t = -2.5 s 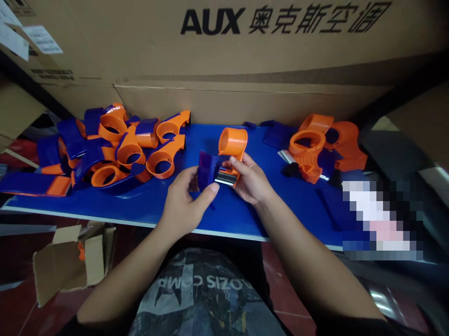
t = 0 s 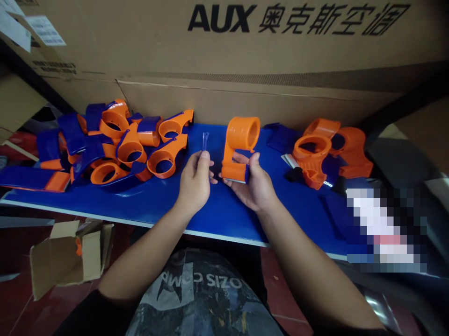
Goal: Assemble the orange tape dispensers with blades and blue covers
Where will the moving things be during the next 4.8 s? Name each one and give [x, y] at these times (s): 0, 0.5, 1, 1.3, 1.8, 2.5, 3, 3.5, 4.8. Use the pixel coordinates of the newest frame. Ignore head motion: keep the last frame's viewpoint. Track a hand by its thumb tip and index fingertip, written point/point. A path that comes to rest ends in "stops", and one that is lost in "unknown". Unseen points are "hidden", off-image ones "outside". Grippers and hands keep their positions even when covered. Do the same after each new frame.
orange tape dispenser body: [239, 146] [230, 152] [235, 150] [246, 145] [250, 146] [241, 152] [247, 148] [234, 150] [239, 150]
curved blue plastic cover: [205, 149] [204, 152] [203, 154] [215, 193] [225, 186] [219, 177] [215, 171] [203, 154] [221, 145]
right hand: [259, 147]/[233, 154] [245, 151]/[222, 158] [251, 149]/[229, 157] [260, 147]/[233, 152] [261, 146]/[235, 150] [251, 152]/[228, 156] [259, 148]/[235, 152] [252, 152]/[229, 156] [243, 161]/[232, 161]

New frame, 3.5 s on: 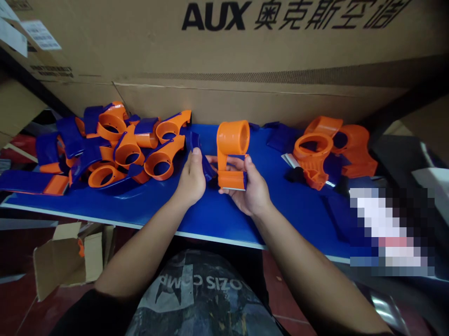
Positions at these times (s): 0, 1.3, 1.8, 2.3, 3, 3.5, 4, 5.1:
orange tape dispenser body: [232, 151] [237, 150] [237, 150] [234, 151] [225, 160] [219, 163] [176, 152] [71, 124]
curved blue plastic cover: [201, 156] [219, 147] [220, 146] [217, 145] [234, 151] [211, 155] [166, 144] [55, 118]
left hand: [196, 147]/[214, 157] [229, 149]/[214, 141] [233, 147]/[219, 144] [228, 146]/[219, 148] [240, 186]/[231, 172] [224, 183]/[202, 157] unknown
right hand: [249, 153]/[227, 158] [241, 162]/[230, 163] [240, 162]/[230, 164] [244, 158]/[226, 159] [242, 161]/[229, 171] [220, 164]/[214, 163] [217, 173]/[207, 170] [212, 175]/[206, 171]

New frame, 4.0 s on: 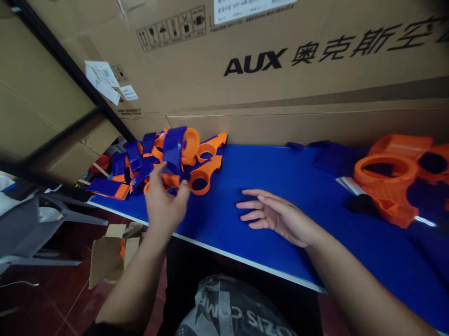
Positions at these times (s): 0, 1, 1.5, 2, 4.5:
orange tape dispenser body: [213, 171] [139, 148] stops
curved blue plastic cover: [206, 164] [131, 145] stops
orange tape dispenser body: [387, 187] [387, 187] [387, 187] [403, 181] [274, 168]
right hand: [255, 194]/[243, 190] [250, 196]/[243, 191] [286, 179]/[287, 178] [283, 180]/[285, 179] [277, 175]/[274, 173]

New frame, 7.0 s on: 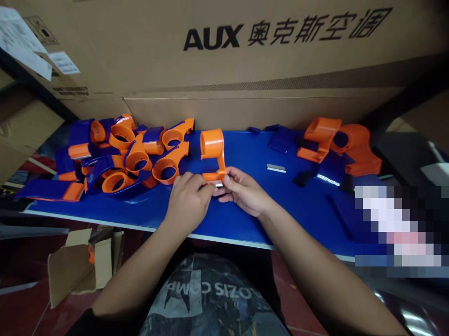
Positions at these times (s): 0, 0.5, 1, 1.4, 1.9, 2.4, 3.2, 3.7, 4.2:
small black plastic piece: [303, 178] [303, 178] [308, 175] [314, 170] [200, 174] [209, 175] [215, 181] stops
left hand: [213, 186]/[211, 191] [233, 184]/[226, 170] [318, 176]/[315, 174] [316, 169]/[325, 158] [194, 167]/[193, 172] [205, 171]/[198, 171] [218, 180]/[208, 174] [217, 187]/[211, 173] [214, 182]/[211, 171]

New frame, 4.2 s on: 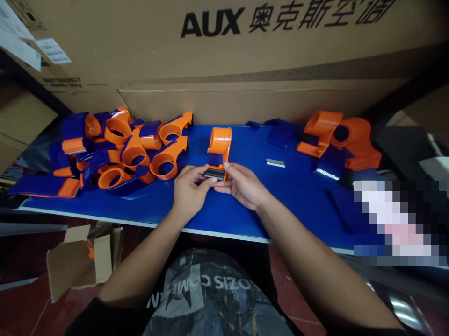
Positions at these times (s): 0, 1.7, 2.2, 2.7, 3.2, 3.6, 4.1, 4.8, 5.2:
orange tape dispenser body: [220, 149] [244, 153] [230, 132] [233, 150] [217, 150] [218, 149] [219, 147] [214, 151] [215, 151]
serrated metal blade: [214, 176] hidden hidden hidden [224, 184] stops
small black plastic piece: [215, 173] [234, 167] [234, 168] [234, 168] [222, 179] stops
small blue plastic clip: [253, 124] hidden hidden hidden [203, 172] [207, 177] [203, 178] hidden hidden
left hand: [213, 177]/[210, 166] [264, 125]/[266, 119] unknown
right hand: [223, 161]/[221, 167] [236, 153]/[237, 157] [234, 154]/[235, 156] [233, 156]/[234, 159] [221, 164]/[222, 167] [221, 165]/[221, 165] [222, 163]/[224, 163] [220, 166]/[221, 168] [221, 166]/[223, 168]

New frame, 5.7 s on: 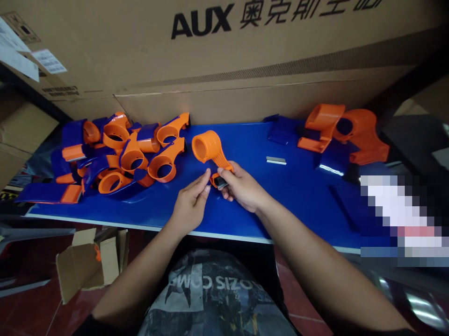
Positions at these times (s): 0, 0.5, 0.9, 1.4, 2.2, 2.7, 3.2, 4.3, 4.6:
orange tape dispenser body: [211, 152] [212, 153] [218, 149] [223, 149] [219, 148] [219, 147] [222, 144] [230, 146] [232, 143]
small black plastic piece: [221, 183] [221, 182] [222, 177] [228, 174] [223, 179] [221, 177] [220, 175] [224, 172] [225, 172]
left hand: [209, 188]/[211, 168] [212, 181]/[208, 168] [204, 171]/[199, 163] [215, 178]/[216, 167] [214, 182]/[207, 173] [220, 187]/[215, 174] [219, 183]/[215, 172] [224, 177]/[226, 163] [224, 176]/[225, 160]
right hand: [218, 166]/[219, 169] [217, 166]/[220, 168] [220, 163]/[222, 164] [225, 162]/[227, 164] [221, 164]/[224, 163] [221, 163]/[224, 163] [222, 166]/[225, 162] [224, 166]/[222, 166] [221, 166]/[223, 166]

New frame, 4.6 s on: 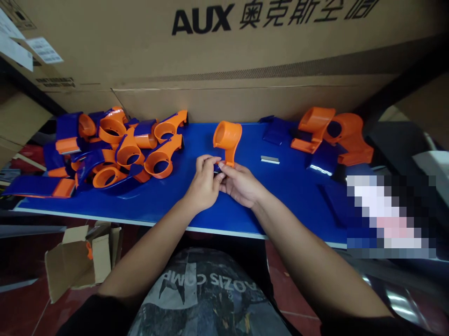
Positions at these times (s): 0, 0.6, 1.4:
small blue plastic clip: [217, 169] [213, 174] [208, 181]
right hand: [217, 163]/[219, 163] [220, 164]/[219, 163] [226, 161]/[220, 162]

